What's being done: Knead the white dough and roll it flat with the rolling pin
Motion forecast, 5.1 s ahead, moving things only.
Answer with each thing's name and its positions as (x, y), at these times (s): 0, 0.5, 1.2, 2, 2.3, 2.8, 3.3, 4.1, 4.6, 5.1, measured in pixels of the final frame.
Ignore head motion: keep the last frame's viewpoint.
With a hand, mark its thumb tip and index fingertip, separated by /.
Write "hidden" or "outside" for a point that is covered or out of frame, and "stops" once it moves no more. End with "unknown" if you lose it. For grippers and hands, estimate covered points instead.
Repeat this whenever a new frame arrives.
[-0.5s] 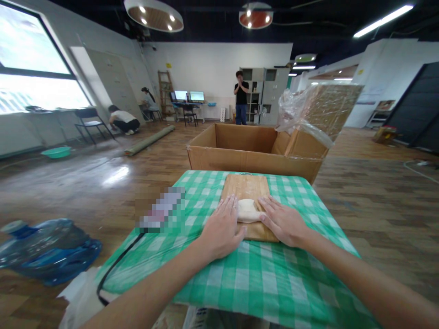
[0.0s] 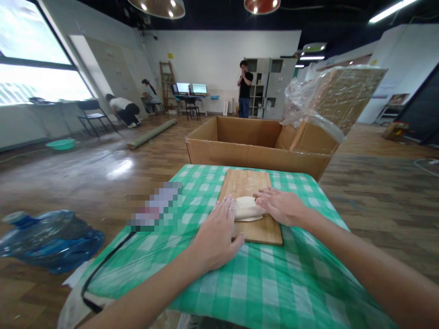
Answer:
wooden rolling pin: (248, 213) (248, 217) (251, 204) (251, 216) (249, 215) (249, 206) (248, 214) (246, 217) (247, 203) (246, 199)
left hand: (241, 234)/(238, 202) (246, 249)/(240, 209) (245, 198)/(242, 195) (247, 231)/(240, 201) (244, 227)/(238, 200) (245, 192)/(248, 191) (240, 219)/(241, 197) (244, 242)/(237, 205) (242, 198)/(240, 193) (241, 192)/(241, 190)
right hand: (259, 202)/(256, 197) (260, 211)/(261, 193) (261, 200)/(255, 193) (261, 223)/(262, 200) (259, 220)/(259, 199) (256, 206)/(259, 193) (248, 234)/(256, 203) (254, 235)/(251, 205) (253, 198)/(250, 186) (252, 194)/(250, 189)

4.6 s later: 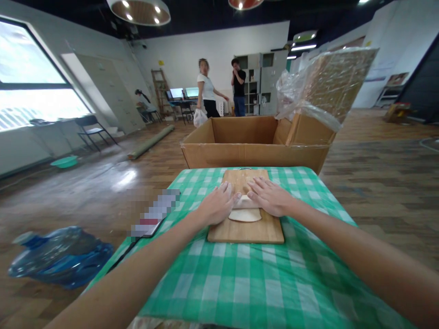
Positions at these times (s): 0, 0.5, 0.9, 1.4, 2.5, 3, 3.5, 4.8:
wooden rolling pin: (246, 203) (245, 199) (245, 211) (247, 219) (252, 208) (247, 217) (248, 212) (253, 218)
left hand: (239, 199)/(238, 194) (238, 192)/(239, 190) (240, 210)/(237, 197) (241, 226)/(237, 201) (252, 189)/(255, 185) (239, 221)/(237, 199) (244, 214)/(240, 196) (248, 212)/(241, 193)
right hand: (251, 198)/(248, 186) (250, 193)/(248, 188) (250, 208)/(252, 190) (250, 244)/(255, 206) (250, 219)/(258, 199) (251, 231)/(258, 202) (257, 211)/(258, 194) (256, 235)/(261, 204)

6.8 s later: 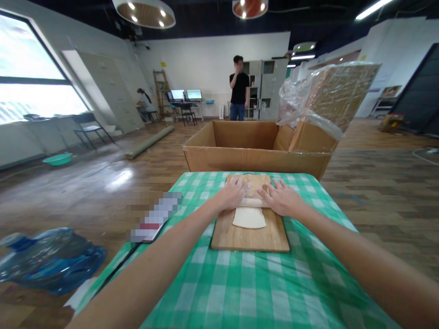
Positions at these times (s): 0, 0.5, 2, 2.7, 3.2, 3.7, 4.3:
wooden rolling pin: (252, 203) (252, 213) (248, 206) (248, 201) (245, 197) (249, 203) (255, 222)
left hand: (245, 192)/(247, 188) (244, 199)/(242, 187) (245, 194)/(245, 184) (242, 195)/(238, 185) (238, 188)/(236, 183) unknown
right hand: (265, 198)/(260, 189) (259, 215)/(266, 200) (253, 207)/(259, 193) (249, 188)/(247, 180) (245, 181)/(243, 176) (251, 194)/(251, 185) (274, 228)/(271, 222)

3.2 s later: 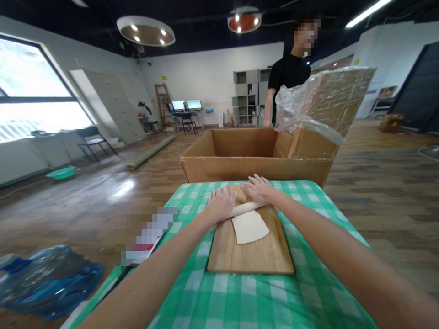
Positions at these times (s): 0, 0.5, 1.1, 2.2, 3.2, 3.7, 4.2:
wooden rolling pin: (244, 208) (248, 218) (256, 245) (256, 218) (246, 246) (260, 257) (252, 246)
right hand: (244, 192)/(242, 186) (250, 207)/(250, 196) (276, 246)/(272, 238) (275, 228)/(278, 227) (246, 276)/(252, 229) (236, 303)/(248, 241) (245, 255)/(249, 224)

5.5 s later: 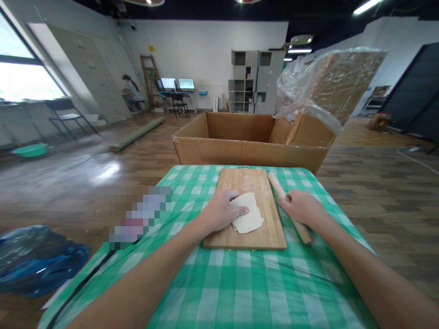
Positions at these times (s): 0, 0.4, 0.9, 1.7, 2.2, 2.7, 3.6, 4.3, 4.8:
white dough: (246, 213) (248, 191) (247, 199) (249, 206) (247, 213) (249, 213) (251, 214) (257, 216) (257, 207)
wooden rolling pin: (287, 205) (274, 190) stops
left hand: (250, 210)/(241, 209) (250, 193)/(246, 182) (249, 196)/(247, 197) (253, 200)/(255, 199) (251, 199)/(250, 203) (250, 197)/(251, 205) (251, 196)/(255, 206) (258, 201)/(255, 215) (261, 206)/(260, 203)
right hand: (281, 198)/(289, 207) (276, 186)/(276, 200) (258, 192)/(264, 206) (256, 198)/(259, 210) (251, 206)/(256, 220) (252, 204)/(259, 218) (257, 196)/(260, 208) (259, 194)/(256, 205) (267, 187)/(260, 195)

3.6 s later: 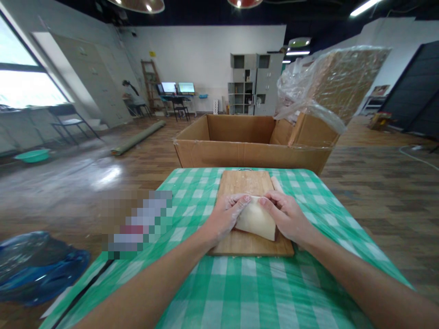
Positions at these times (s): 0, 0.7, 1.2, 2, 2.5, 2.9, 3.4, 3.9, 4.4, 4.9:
white dough: (256, 218) (262, 221) (261, 211) (255, 212) (255, 218) (257, 210) (262, 221) (263, 217) (259, 221) (260, 216)
left hand: (255, 200)/(259, 210) (263, 205)/(260, 220) (266, 210)/(264, 207) (251, 193)/(252, 204) (251, 195)/(250, 209) (252, 197)/(252, 209) (260, 205)/(257, 215) (259, 205)/(260, 211) (253, 197)/(251, 214) (262, 207)/(262, 212)
right hand: (261, 200)/(264, 212) (263, 197)/(260, 209) (272, 190)/(264, 198) (256, 202)/(257, 214) (253, 206)/(256, 219) (262, 196)/(258, 207) (262, 198)/(264, 211) (263, 197)/(263, 205) (262, 198)/(261, 211) (264, 195)/(265, 205)

